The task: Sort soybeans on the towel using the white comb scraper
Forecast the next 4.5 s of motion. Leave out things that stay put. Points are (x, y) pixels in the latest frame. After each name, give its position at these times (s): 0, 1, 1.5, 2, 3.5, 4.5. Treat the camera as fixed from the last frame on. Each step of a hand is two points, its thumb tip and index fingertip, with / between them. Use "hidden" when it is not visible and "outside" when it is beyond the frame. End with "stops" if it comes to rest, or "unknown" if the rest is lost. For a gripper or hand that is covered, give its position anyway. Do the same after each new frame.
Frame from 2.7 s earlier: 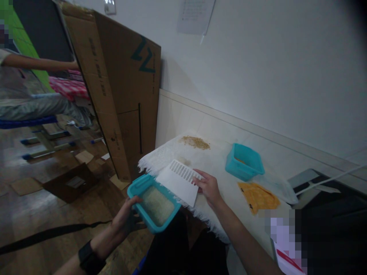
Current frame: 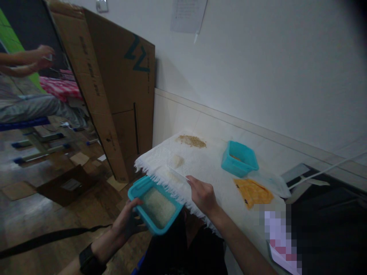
white comb scraper: (178, 178) (193, 192) (191, 179) (187, 172) (187, 169) (173, 176)
right hand: (192, 182)/(184, 178) (203, 190)/(204, 184) (200, 177)/(202, 171) (196, 171)/(199, 166) (198, 172)/(194, 170) (189, 182)/(178, 178)

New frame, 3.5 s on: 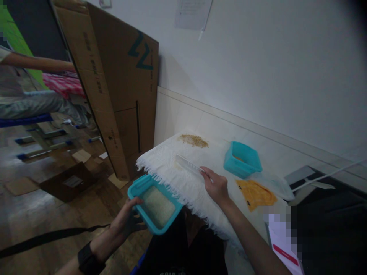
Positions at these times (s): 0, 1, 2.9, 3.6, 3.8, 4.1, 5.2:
white comb scraper: (190, 169) (176, 176) (184, 188) (177, 183) (196, 165) (201, 161) (188, 172)
right hand: (201, 172)/(197, 170) (192, 182)/(180, 178) (196, 182)/(197, 176) (189, 178)/(190, 171) (206, 167)/(208, 161) (212, 165)/(209, 164) (200, 179)/(194, 177)

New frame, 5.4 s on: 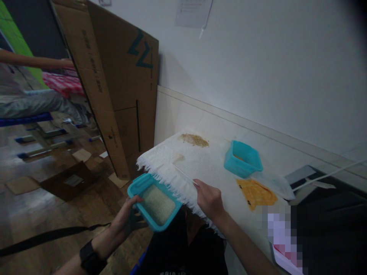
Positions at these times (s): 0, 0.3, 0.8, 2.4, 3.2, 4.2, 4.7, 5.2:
white comb scraper: (185, 177) (187, 172) (174, 184) (186, 189) (177, 184) (181, 172) (176, 177) (186, 166)
right hand: (198, 186)/(190, 183) (199, 181)/(193, 178) (192, 189)/(182, 185) (198, 184)/(199, 178) (187, 177)/(189, 171) (193, 172)/(188, 169) (193, 183)/(180, 179) (198, 170)/(192, 167)

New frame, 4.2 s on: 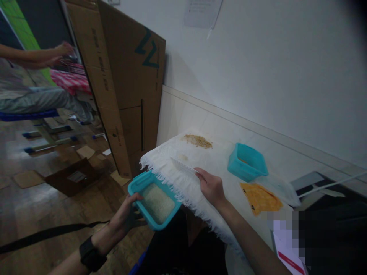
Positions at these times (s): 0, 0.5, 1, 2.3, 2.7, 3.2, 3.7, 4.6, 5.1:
white comb scraper: (185, 173) (179, 178) (190, 167) (197, 178) (192, 182) (186, 166) (195, 164) (183, 171) (181, 179)
small pile of white rice: (183, 158) (183, 158) hidden (172, 169) (167, 173) hidden hidden hidden hidden
right hand: (197, 173)/(192, 170) (196, 185)/(184, 180) (202, 172)/(196, 168) (208, 177)/(209, 172) (200, 181)/(202, 176) (194, 165)/(197, 160) (204, 166)/(207, 160) (196, 175)/(187, 171) (197, 186)/(188, 181)

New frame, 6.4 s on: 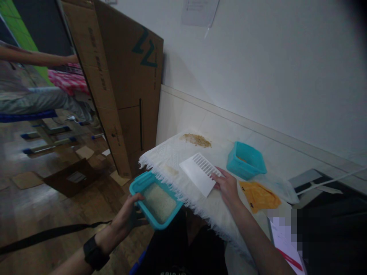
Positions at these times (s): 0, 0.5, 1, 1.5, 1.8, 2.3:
white comb scraper: (200, 173) (193, 178) (184, 185) (187, 155) (179, 162) (196, 157)
right hand: (210, 173)/(212, 168) (204, 176)/(205, 170) (196, 180)/(197, 174) (193, 155)/(196, 150) (187, 160)/(189, 155) (201, 158)/(206, 154)

